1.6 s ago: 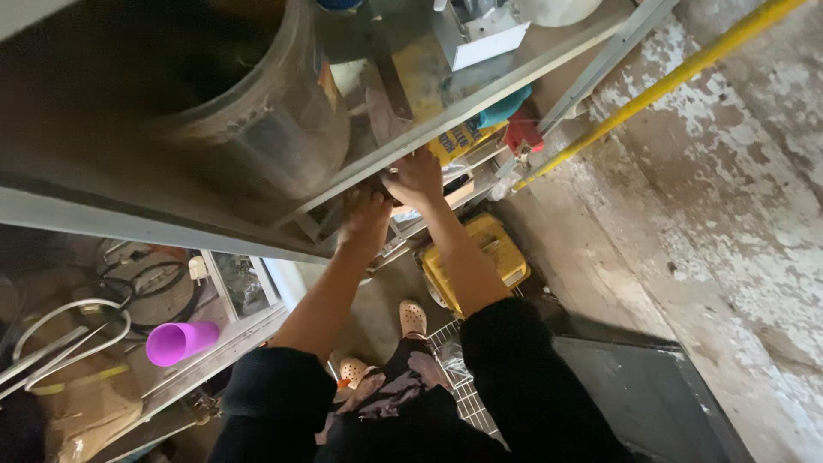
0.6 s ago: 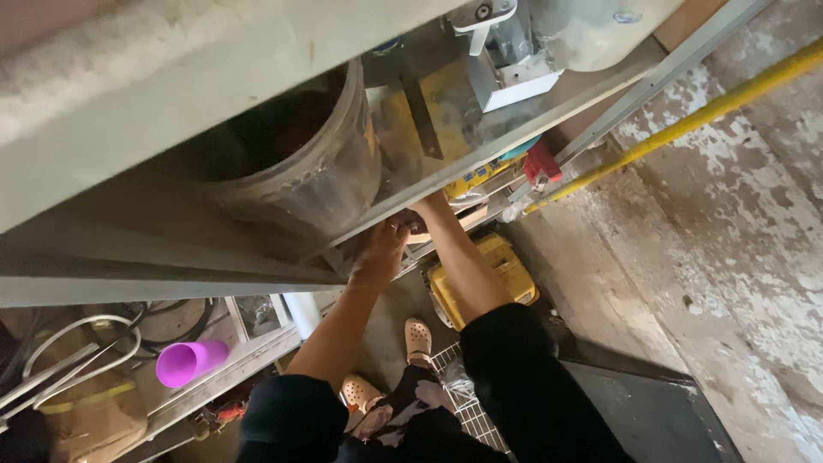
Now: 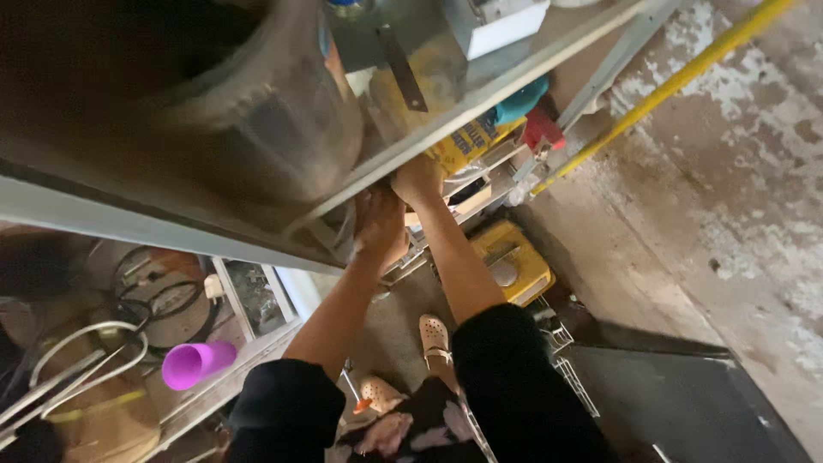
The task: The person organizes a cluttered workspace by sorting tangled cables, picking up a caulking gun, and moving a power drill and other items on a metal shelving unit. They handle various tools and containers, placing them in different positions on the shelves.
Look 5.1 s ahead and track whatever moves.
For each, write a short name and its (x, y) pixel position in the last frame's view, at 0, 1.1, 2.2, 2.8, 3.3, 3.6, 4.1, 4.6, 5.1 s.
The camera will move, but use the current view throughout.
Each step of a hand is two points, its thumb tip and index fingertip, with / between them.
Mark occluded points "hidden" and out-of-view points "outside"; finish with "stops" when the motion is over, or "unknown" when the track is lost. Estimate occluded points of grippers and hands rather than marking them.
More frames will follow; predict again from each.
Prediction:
clear plastic bucket: (255, 109) (255, 109) (255, 109) (255, 109) (255, 109) (255, 109) (255, 109) (255, 109) (288, 84)
dark plastic bag of parts: hidden (413, 222) (409, 222) (411, 219) (395, 206) (382, 196) stops
left hand: (401, 231)/(398, 194) (402, 185)/(402, 177) (407, 178)/(398, 168) (409, 168)/(408, 158) (429, 199)/(421, 170) (409, 231)/(407, 203) (404, 251)/(403, 202) (364, 230)/(351, 170) (216, 264)/(192, 212)
right hand: (400, 173)/(401, 161) (428, 202)/(419, 168) (435, 180)/(411, 175) (440, 183)/(421, 162) (431, 186)/(424, 160) (439, 192)/(430, 171) (415, 198)/(408, 185) (369, 112)/(361, 56) (220, 126)/(232, 20)

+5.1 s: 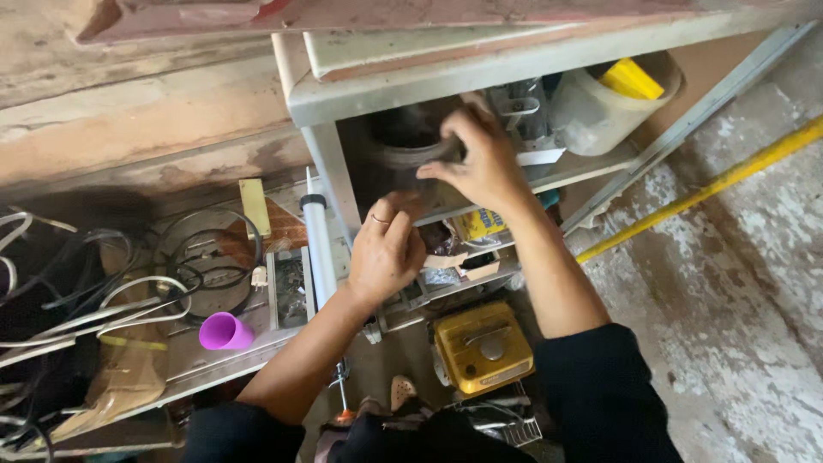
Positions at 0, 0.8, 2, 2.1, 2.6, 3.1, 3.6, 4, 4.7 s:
clear plastic bucket: (411, 154) (517, 220) (425, 146) stops
left hand: (408, 234)/(419, 207) (463, 290)/(436, 249) (434, 227)/(425, 187) (434, 226)/(435, 190) (444, 215)/(452, 182) (455, 216)/(459, 183) (449, 219)/(457, 192) (451, 216)/(459, 190) (477, 210)/(463, 174)
right hand: (421, 174)/(453, 138) (521, 286)/(561, 267) (462, 150)/(458, 144) (440, 136)/(436, 133) (434, 133)/(433, 131) (473, 126)/(473, 123) (465, 104)/(470, 95) (448, 117)/(464, 103) (454, 173)/(477, 138)

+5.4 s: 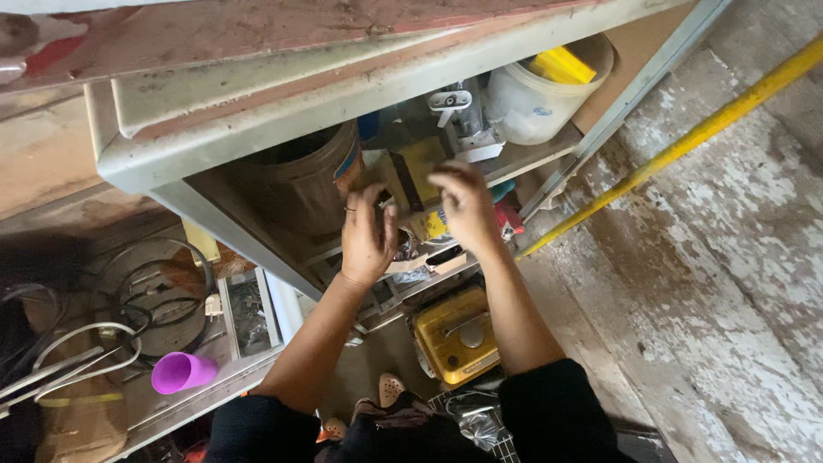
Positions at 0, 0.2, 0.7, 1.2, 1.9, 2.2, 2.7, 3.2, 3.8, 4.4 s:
small black part: (383, 210) (392, 200) (409, 192) (408, 196) (406, 202) (402, 207) hidden hidden hidden (403, 198)
left hand: (392, 208)/(383, 186) (397, 210)/(386, 181) (418, 203)/(401, 178) (411, 213)/(408, 181) (407, 209)/(398, 184) (398, 213)/(392, 191) (406, 205)/(404, 184) (402, 213)/(401, 180) (403, 201)/(402, 176) (404, 206)/(398, 185)
right hand: (442, 191)/(431, 177) (422, 209)/(406, 195) unknown

